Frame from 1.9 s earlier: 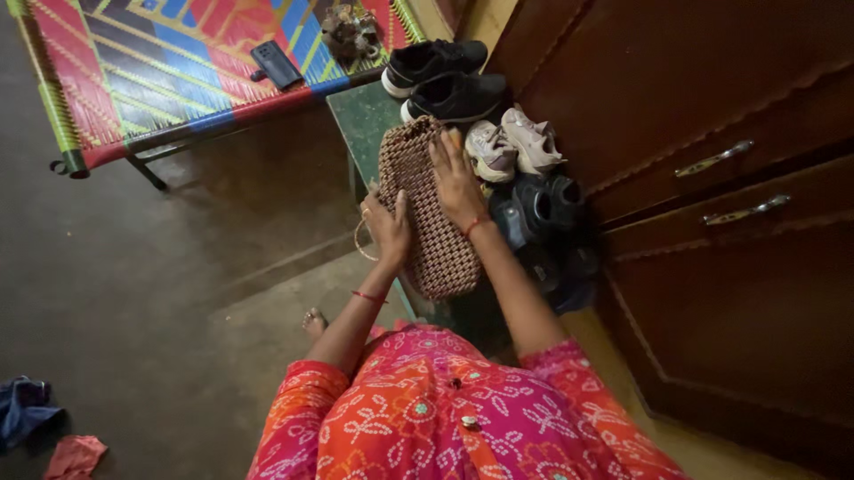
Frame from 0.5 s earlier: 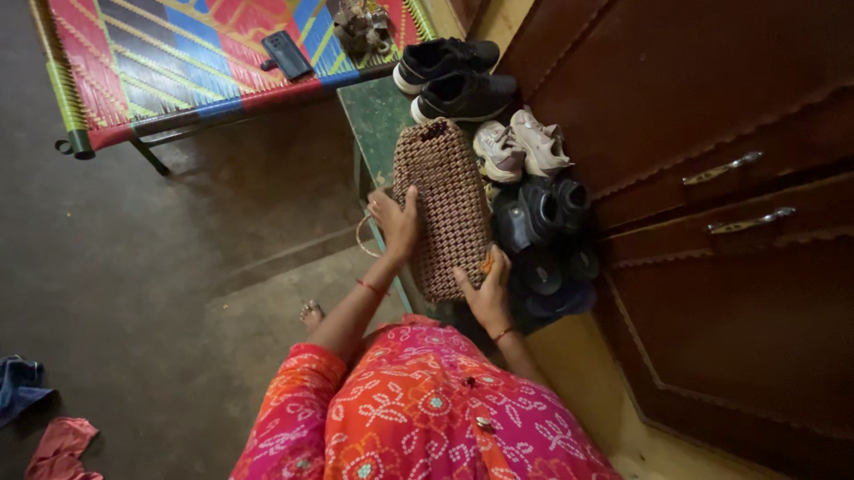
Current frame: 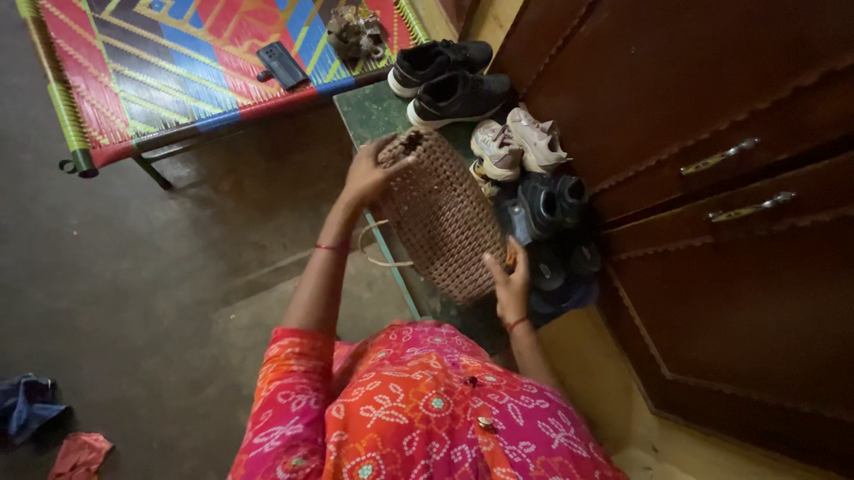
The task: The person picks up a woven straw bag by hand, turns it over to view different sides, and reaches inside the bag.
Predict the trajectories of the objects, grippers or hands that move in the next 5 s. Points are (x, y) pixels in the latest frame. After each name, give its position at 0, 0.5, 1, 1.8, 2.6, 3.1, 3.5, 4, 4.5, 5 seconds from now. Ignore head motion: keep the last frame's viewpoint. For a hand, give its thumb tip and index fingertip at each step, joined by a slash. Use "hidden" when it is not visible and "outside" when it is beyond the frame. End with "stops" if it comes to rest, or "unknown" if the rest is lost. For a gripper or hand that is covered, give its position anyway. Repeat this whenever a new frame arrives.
woven straw bag: (440, 216) (409, 203) (420, 209) (413, 212) (415, 209) (420, 205) (408, 201) (411, 185) (408, 184) (396, 158)
small orange-brown cloth: (511, 256) (478, 171) hidden hidden hidden hidden hidden hidden hidden hidden
left hand: (411, 160)/(394, 140) (359, 194)/(321, 177) (363, 214)/(334, 205) (338, 201)/(334, 202) (335, 192)/(336, 196) (337, 186)/(339, 196) (326, 175)/(338, 199) (320, 194)/(329, 204) (322, 207)/(345, 218) (314, 145)/(311, 139)
right hand: (486, 258)/(507, 240) (467, 175)/(476, 159) (389, 211)/(370, 196) (455, 179)/(445, 162) (455, 197)/(459, 176) (394, 238)/(377, 224) (480, 190)/(485, 170) (454, 170)/(492, 145) (465, 167)/(496, 157) (487, 184)/(488, 189)

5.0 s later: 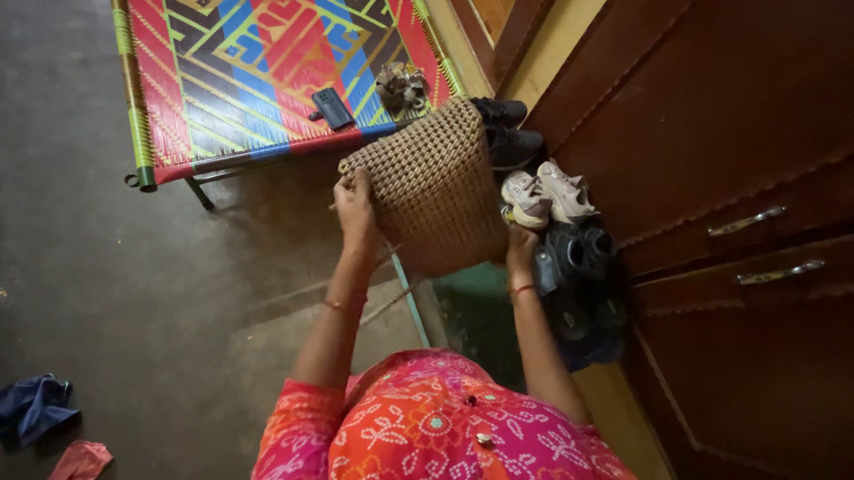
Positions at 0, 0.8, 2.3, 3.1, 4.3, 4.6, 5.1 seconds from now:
woven straw bag: (430, 189) (444, 218) (467, 236) (471, 238) (469, 233) (479, 220) (438, 253)
left hand: (360, 169)/(358, 166) (412, 183)/(397, 163) (435, 203)/(424, 181) (413, 196)/(438, 186) (438, 188)/(423, 178) (449, 241)/(453, 226) (446, 220)/(453, 221)
right hand: (512, 221)/(513, 227) (468, 190)/(474, 171) (452, 223)/(452, 195) (444, 265)/(447, 235) (477, 215)/(486, 190) (484, 213)/(491, 190) (465, 250)/(466, 224)

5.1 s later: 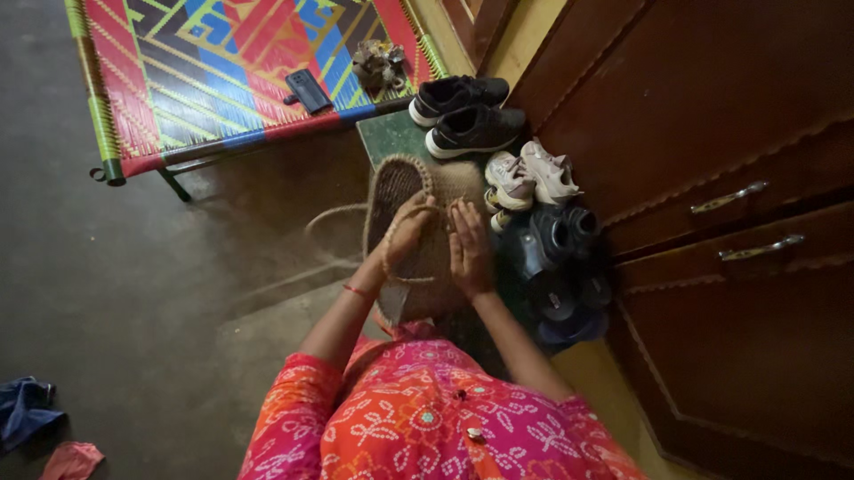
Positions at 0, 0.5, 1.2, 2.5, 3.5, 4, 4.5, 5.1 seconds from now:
woven straw bag: (427, 237) (428, 242) (416, 242) (428, 225) (446, 218) (457, 206) (446, 214) (454, 236)
left hand: (433, 202)/(440, 203) (421, 196)/(442, 204) (413, 174)/(422, 191) (437, 238)/(427, 242) (430, 185)/(436, 196) (434, 189)/(441, 184) (439, 200)/(435, 189) (425, 199)/(435, 209)
right hand: (455, 234)/(455, 207) (439, 201)/(429, 182) (428, 268)/(419, 247) (475, 209)/(479, 192) (460, 194)/(461, 182) (441, 199)/(450, 170) (472, 174)/(475, 166) (497, 216)/(504, 198)

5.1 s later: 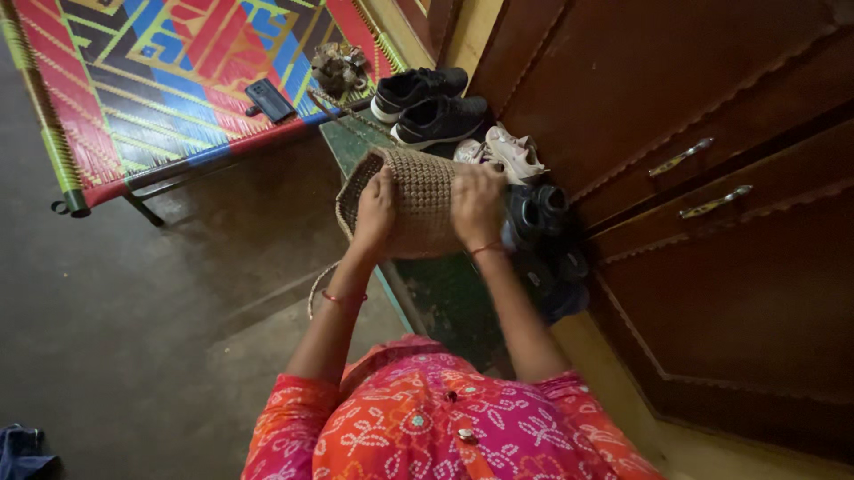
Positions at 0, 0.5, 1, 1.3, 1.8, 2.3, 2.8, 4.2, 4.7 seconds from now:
woven straw bag: (420, 203) (420, 201) (414, 194) (425, 181) (424, 169) (432, 171) (417, 173) (424, 182) (430, 186)
left hand: (387, 168)/(400, 181) (384, 173)/(396, 176) (388, 164)/(400, 171) (380, 139)/(402, 150) (391, 125)/(415, 136) (403, 126)/(421, 146) (417, 182)/(419, 177) (399, 143)/(404, 137) (418, 161)/(426, 152)
right hand: (457, 178)/(462, 161) (464, 198)/(475, 172) (432, 146)/(441, 127) (391, 136)/(395, 118) (398, 184)/(407, 160) (425, 171)/(432, 145) (451, 158)/(464, 138) (470, 162)/(484, 140) (439, 134)/(433, 124)

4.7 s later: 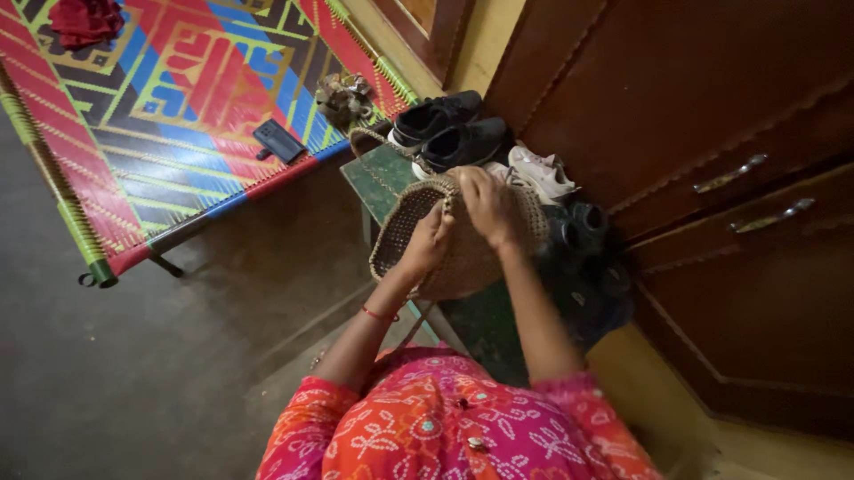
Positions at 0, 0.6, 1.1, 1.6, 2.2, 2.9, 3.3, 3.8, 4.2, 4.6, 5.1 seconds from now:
woven straw bag: (460, 233) (462, 235) (455, 227) (453, 227) (448, 223) (438, 224) stops
small orange-brown cloth: hidden hidden hidden hidden (442, 230) (455, 216) (465, 189) (452, 196) (439, 200) (444, 192) hidden
left hand: (446, 212)/(451, 198) (445, 205)/(450, 208) (422, 185)/(433, 199) (424, 185)/(431, 192) (430, 182)/(435, 190) (427, 192)/(428, 177) (442, 209)/(432, 181) (438, 214)/(427, 188) (434, 203)/(413, 185) (438, 207)/(430, 187) (430, 200)/(426, 188)
right hand: (463, 180)/(455, 169) (502, 183)/(500, 190) (448, 231)/(448, 205) (448, 234)/(451, 207) (418, 261)/(462, 221) (455, 228)/(453, 201) (460, 209)/(478, 178) (476, 205)/(470, 196) (446, 223)/(449, 210) (434, 230)/(445, 196) (440, 201)/(445, 179)

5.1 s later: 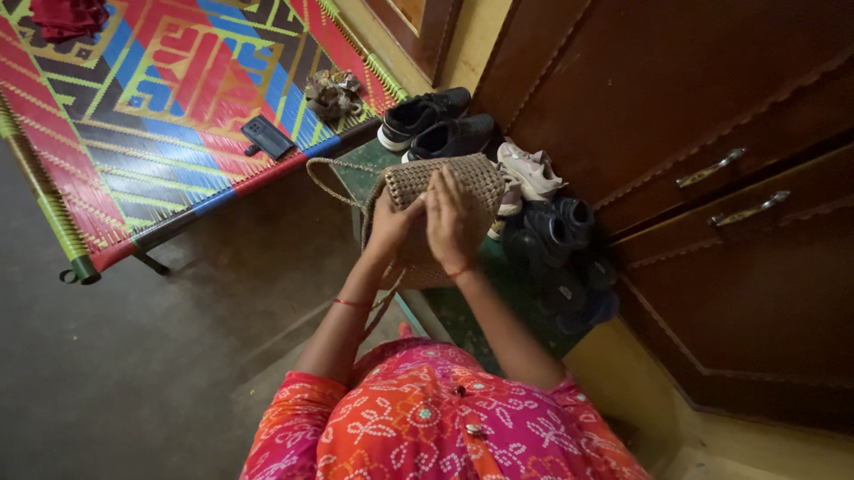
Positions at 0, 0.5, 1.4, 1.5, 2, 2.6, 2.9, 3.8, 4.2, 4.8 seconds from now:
woven straw bag: (432, 217) (435, 216) (436, 218) (434, 219) (434, 203) (408, 251) (427, 244) (425, 260) (427, 251) (428, 212)
small orange-brown cloth: hidden hidden hidden hidden hidden hidden hidden (451, 226) (449, 215) (445, 197)
left hand: (422, 192)/(417, 179) (396, 175)/(412, 199) (411, 179)/(426, 181) (415, 176)/(432, 178) (435, 227)/(438, 215) (426, 225)/(438, 216) (408, 180)/(427, 200) (406, 206)/(414, 218) (401, 193)/(412, 205) (388, 197)/(406, 205)
right hand: (431, 192)/(436, 170) (430, 194)/(437, 168) (441, 181)/(449, 160) (438, 169)/(444, 152) (466, 192)/(472, 172) (452, 193)/(445, 186) (424, 240)/(431, 210) (450, 224)/(451, 213) (436, 274)/(439, 244) (436, 202)/(454, 185)

